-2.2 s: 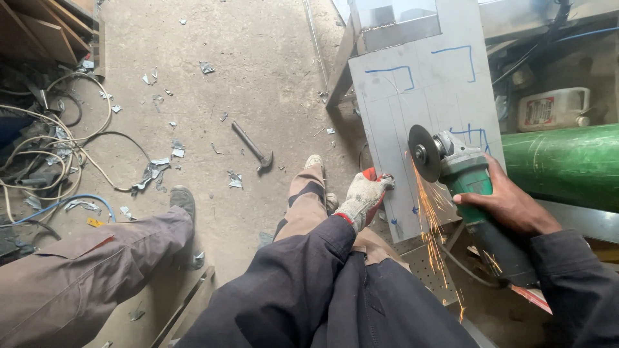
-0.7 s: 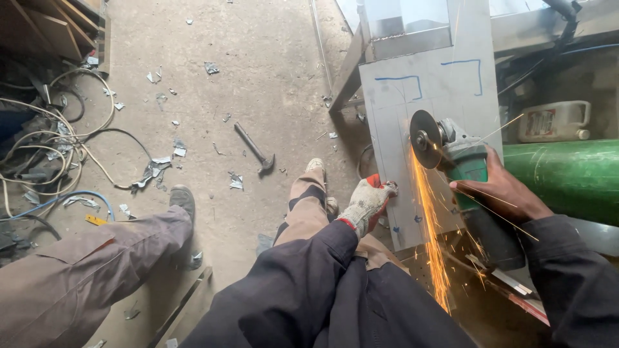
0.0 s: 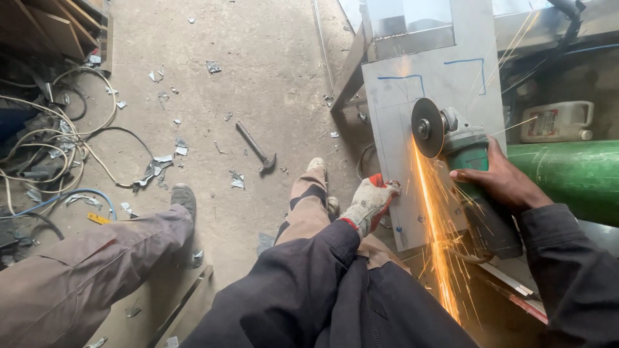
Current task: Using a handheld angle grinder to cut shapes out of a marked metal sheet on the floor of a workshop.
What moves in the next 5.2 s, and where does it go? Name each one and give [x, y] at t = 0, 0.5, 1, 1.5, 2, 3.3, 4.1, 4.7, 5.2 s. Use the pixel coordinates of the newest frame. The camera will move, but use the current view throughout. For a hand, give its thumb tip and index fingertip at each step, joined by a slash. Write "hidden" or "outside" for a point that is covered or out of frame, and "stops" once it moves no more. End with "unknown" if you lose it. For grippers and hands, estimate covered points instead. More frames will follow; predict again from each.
green and black angle grinder: [470, 166] [469, 158] [466, 150] [465, 141] [471, 168] [491, 191] [478, 182] [476, 179] [473, 164]
left hand: [395, 189]/[388, 189] [395, 190]/[390, 188] [396, 189]/[384, 175] [395, 189]/[386, 185] [394, 186]/[396, 185] [391, 184]/[401, 161] [396, 184]/[400, 166] [389, 190]/[399, 169] [393, 191]/[401, 172]
right hand: [454, 172]/[491, 133] [451, 164]/[479, 129] [448, 159]/[484, 118] [446, 149]/[488, 109] [456, 172]/[472, 142] [477, 193]/[497, 152] [466, 187]/[492, 146] [461, 182]/[477, 147] [458, 169]/[495, 133]

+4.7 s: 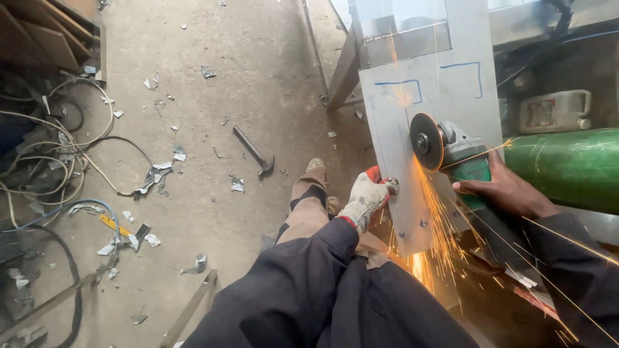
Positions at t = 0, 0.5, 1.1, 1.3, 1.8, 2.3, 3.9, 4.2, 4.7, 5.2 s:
green and black angle grinder: [471, 178] [467, 163] [469, 169] [470, 168] [467, 161] [468, 150] [521, 192] [522, 204] [508, 191] [493, 193]
grey metal sheet with blue markings: [432, 122] [431, 124] [434, 123] [436, 123] [434, 122] [436, 123] [371, 82] [343, 55] [348, 49] [346, 46]
left hand: [386, 191]/[396, 169] [390, 192]/[397, 173] [392, 186]/[398, 172] [394, 189]/[399, 170] [392, 190]/[398, 168] [394, 189]/[402, 173] [289, 69]/[286, 62] [262, 35]/[263, 36] [283, 29]/[279, 16] [284, 149]/[279, 157]
right hand: [455, 182]/[471, 145] [452, 169]/[488, 130] [453, 174]/[477, 139] [455, 172]/[475, 139] [452, 170]/[486, 131] [449, 160]/[486, 119] [512, 192]/[530, 159] [516, 200]/[531, 178] [500, 188]/[514, 170] [483, 192]/[503, 166]

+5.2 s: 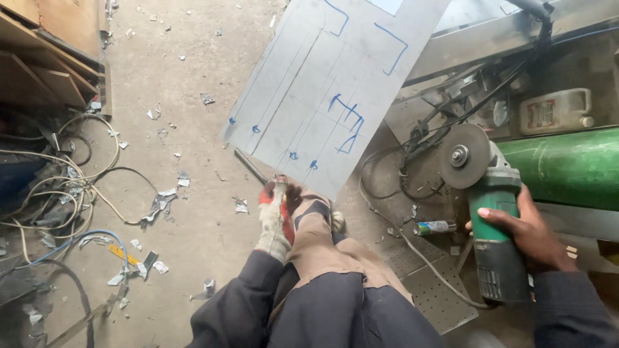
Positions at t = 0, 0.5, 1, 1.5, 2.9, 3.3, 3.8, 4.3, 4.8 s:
green and black angle grinder: [492, 210] [511, 243] [539, 280] [479, 326] [431, 215] [427, 204] stops
grey metal sheet with blue markings: [334, 73] [296, 74] [322, 61] [393, 82] [423, 74] stops
left hand: [281, 176]/[276, 183] [240, 181]/[232, 169] [154, 83]/[158, 96] outside [390, 8]/outside [391, 7]/outside [390, 8]/outside stops
right hand: [482, 210]/[500, 181] [502, 243]/[525, 209] [532, 276]/[553, 261] [475, 299]/[497, 299] [428, 202]/[464, 215] [425, 188]/[461, 203] [421, 186]/[459, 199] [419, 186]/[458, 205] [419, 183]/[458, 207]

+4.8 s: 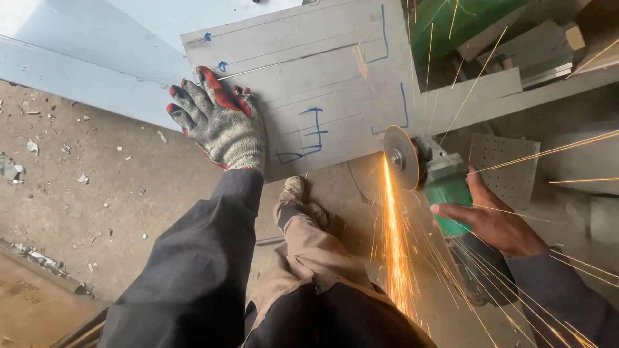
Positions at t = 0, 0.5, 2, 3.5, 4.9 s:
green and black angle grinder: [452, 201] [449, 192] [496, 153] [514, 150] [499, 132]
grey metal sheet with blue markings: [319, 84] [320, 83] [305, 84] [334, 90] [334, 92]
left hand: [243, 92]/[199, 69] [240, 91]/[199, 69] [238, 138]/[197, 146] [244, 150]/[249, 152] [248, 149]/[252, 153]
right hand: [435, 206]/[474, 168] [433, 196]/[474, 159] [480, 166]/[489, 95] [502, 159]/[499, 102] [488, 141]/[488, 89]

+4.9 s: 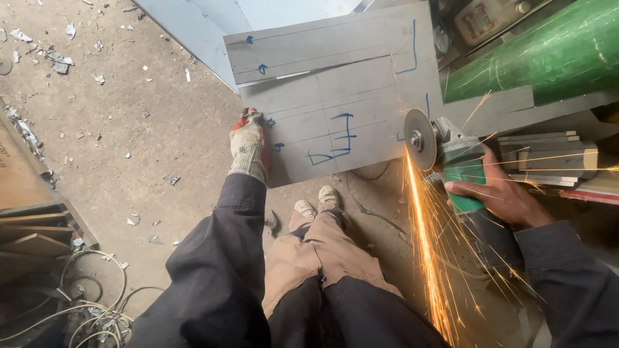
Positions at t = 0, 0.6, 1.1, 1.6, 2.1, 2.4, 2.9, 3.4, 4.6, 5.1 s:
green and black angle grinder: [465, 182] [463, 173] [467, 206] [469, 202] [469, 196] [467, 188] [465, 178] [461, 166] [461, 172] [462, 167]
left hand: [252, 109]/[254, 115] [253, 111]/[255, 113] [254, 112]/[256, 115] [256, 113]/[259, 117] [258, 114]/[259, 118] [260, 115]/[257, 113] [259, 117]/[257, 114] [258, 115]/[259, 114] [245, 121]/[244, 118] [258, 117]/[262, 123]
right hand: [450, 182]/[474, 143] [447, 178]/[488, 139] [454, 207]/[489, 168] [455, 206]/[486, 166] [455, 199]/[477, 160] [452, 192]/[486, 152] [449, 182]/[489, 144] [445, 174]/[488, 136] [446, 178]/[480, 140] [446, 173]/[487, 135]

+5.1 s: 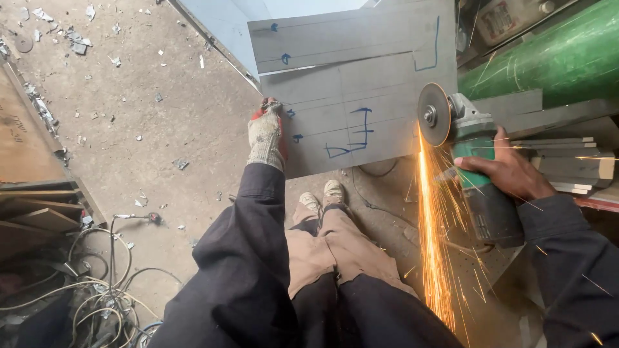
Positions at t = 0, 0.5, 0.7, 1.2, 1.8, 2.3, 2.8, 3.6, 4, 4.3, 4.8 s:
green and black angle grinder: [476, 156] [475, 147] [475, 143] [479, 170] [479, 166] [479, 161] [499, 164] [479, 159] [476, 157] [473, 147] [471, 139]
grey metal sheet with blue markings: [369, 90] [370, 91] [371, 91] [370, 92] [373, 93] [373, 98] [360, 103] stops
left hand: [271, 99]/[275, 105] [272, 101]/[275, 104] [274, 101]/[275, 105] [273, 103]/[275, 111] [275, 100]/[276, 105] [275, 105]/[276, 107] [260, 120]/[262, 127] [264, 121]/[264, 123] [265, 120]/[264, 125] [266, 122]/[263, 127] [264, 119]/[259, 125]
right hand: [459, 159]/[503, 125] [457, 152]/[504, 116] [455, 148]/[505, 111] [462, 174]/[504, 137] [463, 170]/[511, 136] [464, 161]/[502, 126] [485, 160]/[516, 117] [463, 160]/[495, 118] [459, 158]/[493, 116] [455, 153]/[491, 110] [451, 142]/[492, 102]

